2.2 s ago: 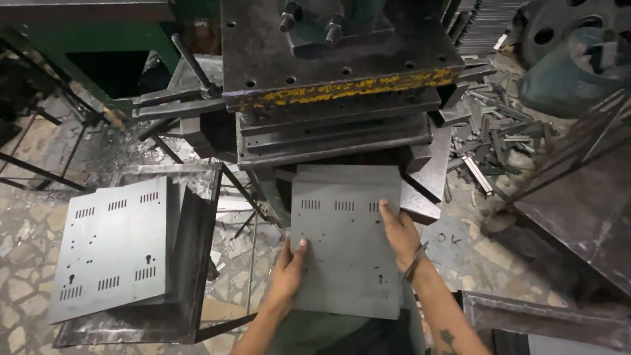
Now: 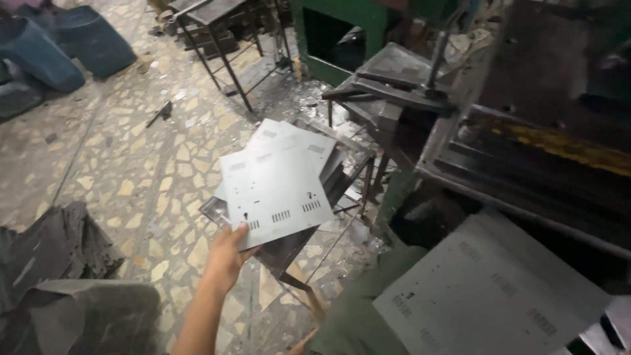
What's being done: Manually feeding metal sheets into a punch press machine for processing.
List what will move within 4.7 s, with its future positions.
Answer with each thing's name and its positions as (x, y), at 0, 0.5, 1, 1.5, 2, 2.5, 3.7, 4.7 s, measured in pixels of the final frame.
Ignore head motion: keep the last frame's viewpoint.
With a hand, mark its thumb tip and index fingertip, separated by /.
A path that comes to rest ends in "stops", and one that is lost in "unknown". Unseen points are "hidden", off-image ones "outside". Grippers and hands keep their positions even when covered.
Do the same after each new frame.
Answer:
perforated metal sheet: (274, 192) (447, 216) (584, 208) (554, 198) (551, 198) (551, 208) (496, 328) (496, 328)
perforated metal sheet: hidden (286, 173) (286, 173) (286, 173) (286, 173) (286, 173) (283, 170) (504, 246)
left hand: (239, 225)/(243, 221) (370, 233)/(377, 222) (499, 195)/(499, 200) (468, 182)/(464, 184) (466, 180)/(467, 182) (472, 182)/(467, 180) (244, 167)/(221, 167) (425, 244)/(430, 238)

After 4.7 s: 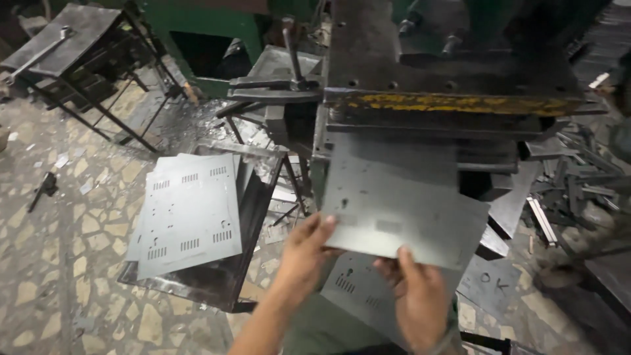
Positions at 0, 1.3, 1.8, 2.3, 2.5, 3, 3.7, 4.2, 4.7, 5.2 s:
perforated metal sheet: (394, 197) (412, 148) (413, 145) (418, 151) (420, 150) (409, 264) stops
perforated metal sheet: (189, 215) (189, 215) (189, 215) (189, 215) (189, 215) (189, 215) (178, 223) (175, 212) (186, 217) (261, 172)
perforated metal sheet: hidden hidden hidden hidden hidden hidden hidden (184, 221) (211, 223) (211, 223)
left hand: (329, 222)/(337, 214) (348, 157)/(353, 160) (349, 154)/(349, 158) (351, 153)/(352, 156) (356, 150)/(351, 154) (334, 300)/(325, 298) (123, 260)/(128, 279) (112, 295)/(146, 302) (127, 263)/(135, 259) (216, 238)/(200, 208)
right hand: (405, 252)/(396, 241) (413, 154)/(418, 161) (415, 154)/(419, 163) (419, 154)/(421, 164) (420, 158)/(423, 168) (393, 341)/(392, 324) (398, 308)/(383, 310) (403, 304)/(384, 306) (396, 297)/(378, 299) (370, 296)/(356, 290)

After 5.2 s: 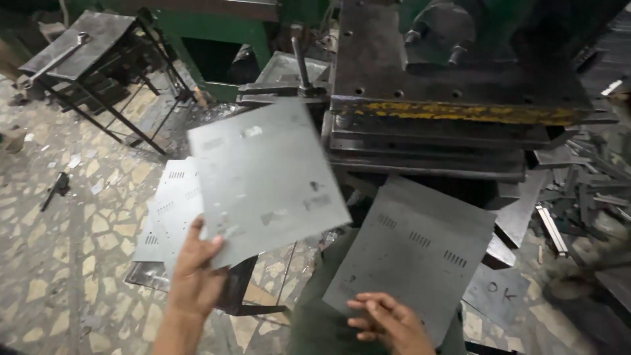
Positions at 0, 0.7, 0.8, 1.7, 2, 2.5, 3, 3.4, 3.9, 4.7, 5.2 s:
perforated metal sheet: (266, 179) (276, 185) (303, 188) (452, 165) (454, 163) (430, 159) (419, 159) (421, 164) (425, 279) (409, 277) (409, 277)
perforated metal sheet: (185, 225) (185, 225) (185, 225) (185, 225) (185, 225) (185, 225) (185, 225) (185, 225) (185, 225) (192, 240) (313, 205)
left hand: (220, 245)/(206, 214) (239, 254)/(224, 228) (262, 250)/(244, 221) (390, 175)/(390, 176) (393, 172)/(389, 173) (370, 169)/(370, 169) (359, 165)/(356, 166) (362, 165)/(357, 162) (343, 306)/(353, 295) (139, 285)/(153, 295) (252, 243)/(255, 230)
right hand: (374, 305)/(360, 299) (403, 308)/(388, 292) (400, 300)/(384, 286) (467, 177)/(467, 184) (467, 171)/(471, 172) (443, 170)/(448, 175) (434, 170)/(441, 176) (436, 169)/(439, 173) outside/(399, 350) (403, 327)/(385, 326) (373, 309)/(360, 295)

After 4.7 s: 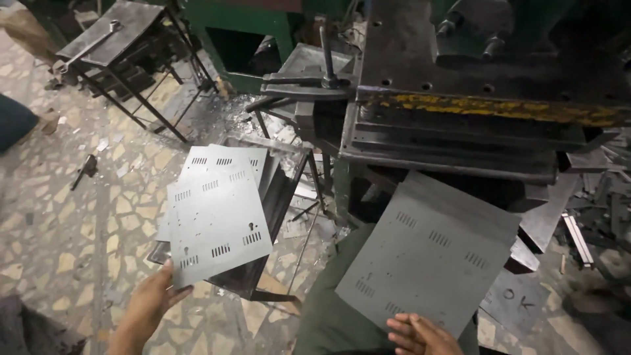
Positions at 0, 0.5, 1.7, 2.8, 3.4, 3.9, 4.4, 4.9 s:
perforated metal sheet: (217, 222) (350, 191) (452, 152) (451, 239) (430, 270) stops
perforated metal sheet: hidden (226, 197) (226, 197) (226, 197) (226, 197) (227, 203) (202, 197) (205, 210)
left hand: (166, 263)/(178, 274) (276, 227)/(279, 215) (379, 159)/(379, 160) (372, 277)/(377, 267) (224, 174)/(217, 166) (199, 234)/(161, 242) (167, 257)/(175, 251) (187, 269)/(197, 264)
right hand: (419, 321)/(401, 319) (393, 299)/(379, 285) (454, 164)/(455, 170) (437, 316)/(438, 303) (433, 341)/(415, 339) (435, 326)/(418, 325) (427, 311)/(415, 310) (422, 315)/(409, 313)

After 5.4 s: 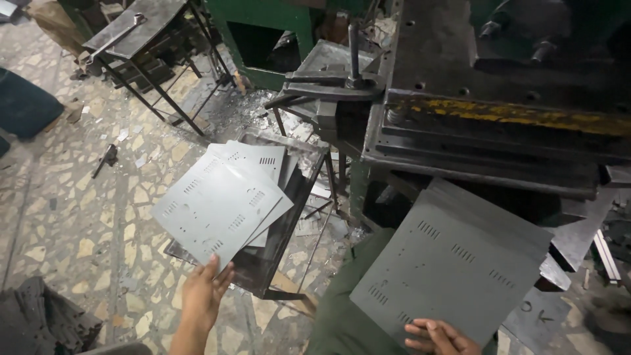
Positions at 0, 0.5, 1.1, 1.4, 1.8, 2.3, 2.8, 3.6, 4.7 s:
perforated metal sheet: (217, 207) (201, 201) (487, 188) (482, 163) (500, 167) (513, 171) (468, 164) (472, 163) (457, 244)
left hand: (210, 259)/(217, 260) (156, 269)/(164, 247) (427, 194)/(410, 194) (415, 165)/(414, 166) (439, 170)/(433, 172) (451, 173)/(443, 173) (405, 165)/(399, 166) (412, 159)/(407, 161) (312, 203)/(317, 201)
right hand: (433, 328)/(419, 326) (424, 320)/(406, 319) (513, 208)/(505, 216) (497, 168)/(500, 174) (518, 175)/(521, 180) (536, 175)/(537, 183) (487, 166)/(492, 176) (497, 166)/(496, 176) (468, 332)/(456, 324)

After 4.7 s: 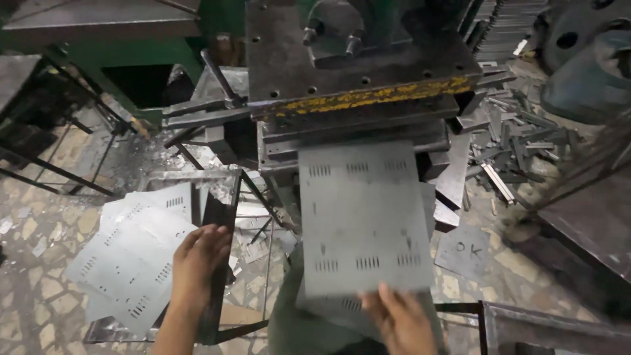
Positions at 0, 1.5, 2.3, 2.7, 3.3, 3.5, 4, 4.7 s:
perforated metal sheet: (363, 219) (340, 258) stops
perforated metal sheet: (136, 264) (121, 251) (137, 265) (116, 235) (132, 273) (130, 273) (131, 249) (331, 186)
left hand: (207, 231)/(216, 228) (59, 330)/(66, 321) (118, 336)/(130, 332) (85, 330)/(102, 321) (77, 351)/(96, 348) (70, 353)/(87, 345) (70, 310)/(64, 295) (285, 221)/(289, 206)
right hand: (388, 291)/(380, 289) (391, 263)/(379, 274) (388, 271)/(377, 280) (388, 264)/(377, 269) (391, 276)/(381, 286) (392, 271)/(381, 280) (363, 280)/(353, 287) (374, 226)/(360, 231)

